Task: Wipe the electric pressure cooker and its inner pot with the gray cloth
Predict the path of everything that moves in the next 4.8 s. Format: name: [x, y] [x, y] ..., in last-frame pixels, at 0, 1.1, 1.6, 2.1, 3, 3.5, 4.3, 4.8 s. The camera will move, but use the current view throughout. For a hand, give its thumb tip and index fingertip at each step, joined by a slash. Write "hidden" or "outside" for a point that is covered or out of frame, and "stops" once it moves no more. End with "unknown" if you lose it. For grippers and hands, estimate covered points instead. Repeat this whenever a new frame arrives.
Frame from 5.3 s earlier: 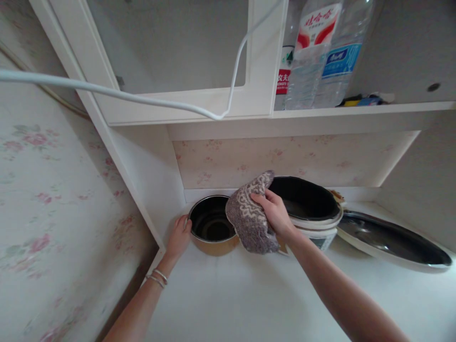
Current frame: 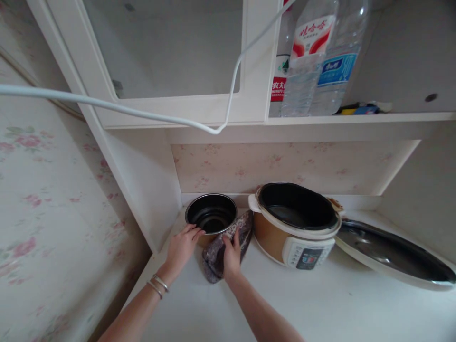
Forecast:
gray patterned cloth: [226, 247] [246, 266] [282, 178] [311, 201] [301, 208] [296, 211] [308, 202] [319, 210]
black and gold inner pot: [211, 217] [223, 221] stops
left hand: [201, 231]/[202, 230] [242, 234]/[247, 243] [284, 155]/[284, 162] [328, 204]/[329, 206] unknown
right hand: [226, 236]/[236, 227] [299, 291]/[282, 284] outside outside outside outside outside outside

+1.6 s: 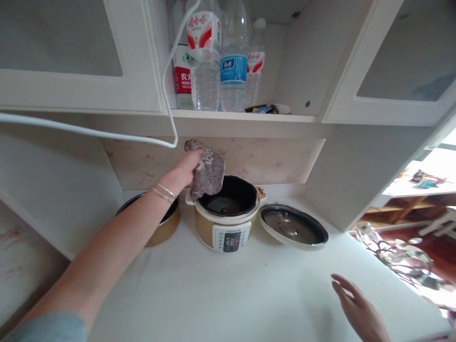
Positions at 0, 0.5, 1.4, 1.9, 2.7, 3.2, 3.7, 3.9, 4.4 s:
gray patterned cloth: [207, 171] [239, 191] [234, 198] [231, 201] [238, 193] [243, 198] [229, 200] [232, 205] hidden
left hand: [207, 149]/[210, 156] [251, 193]/[251, 194] unknown

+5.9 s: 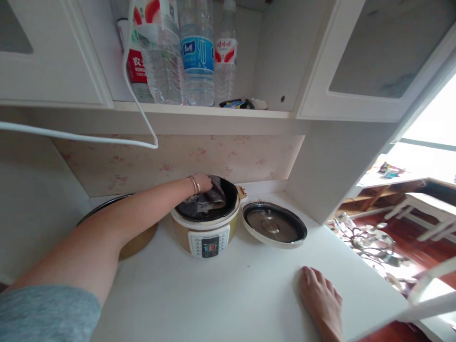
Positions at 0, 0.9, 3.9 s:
gray patterned cloth: hidden [242, 192] [235, 297]
black and gold inner pot: [125, 230] [125, 230] [114, 177]
right hand: [307, 277]/[303, 270] [305, 284]/[303, 273] [161, 186]/[166, 167]

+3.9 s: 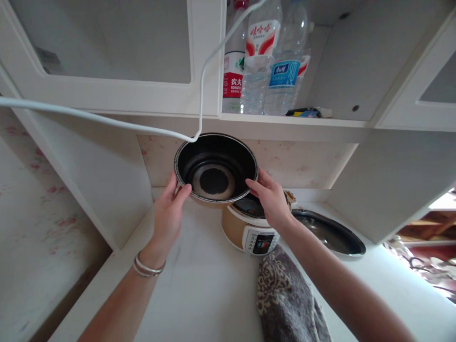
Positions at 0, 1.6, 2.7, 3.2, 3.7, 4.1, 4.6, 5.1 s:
black and gold inner pot: [215, 170] [259, 196] [256, 198] [256, 198] [256, 198] [256, 198] hidden hidden
white and brown pressure cooker lid: [328, 235] [328, 235] hidden hidden [320, 222] [289, 192] [257, 195] [256, 197]
left hand: [190, 187]/[181, 166] [237, 198]/[235, 194] [223, 186]/[224, 187] stops
right hand: [249, 181]/[247, 166] [295, 205]/[290, 200] unknown

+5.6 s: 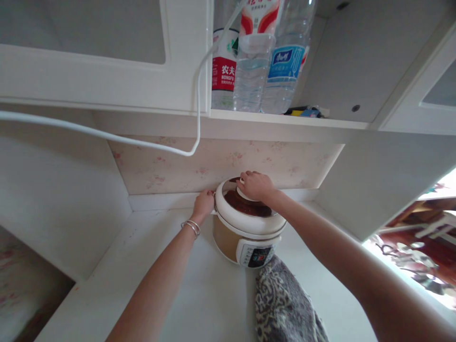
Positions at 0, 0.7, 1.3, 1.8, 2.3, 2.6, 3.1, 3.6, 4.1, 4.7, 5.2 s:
gray patterned cloth: [286, 304] [286, 304] [296, 313] [307, 309] [335, 265] [277, 195] [258, 182] [271, 206] [253, 212] [236, 212] [229, 196]
left hand: [211, 192]/[215, 195] [211, 192]/[216, 194] [211, 192]/[215, 194] [211, 192]/[215, 194] [211, 192]/[215, 194] [211, 192]/[215, 194] [211, 193]/[215, 194] [211, 193]/[215, 194] [203, 194]/[203, 190] [245, 182]/[242, 177] [255, 171]/[256, 173]
right hand: [237, 181]/[243, 180] [244, 189]/[242, 174] [270, 322]/[271, 291] [285, 310]/[288, 283] [351, 240]/[341, 239] [273, 174]/[268, 175] [249, 171]/[245, 178] [260, 188]/[262, 177] [220, 206]/[222, 195] [306, 248]/[297, 246] [304, 289]/[295, 275]

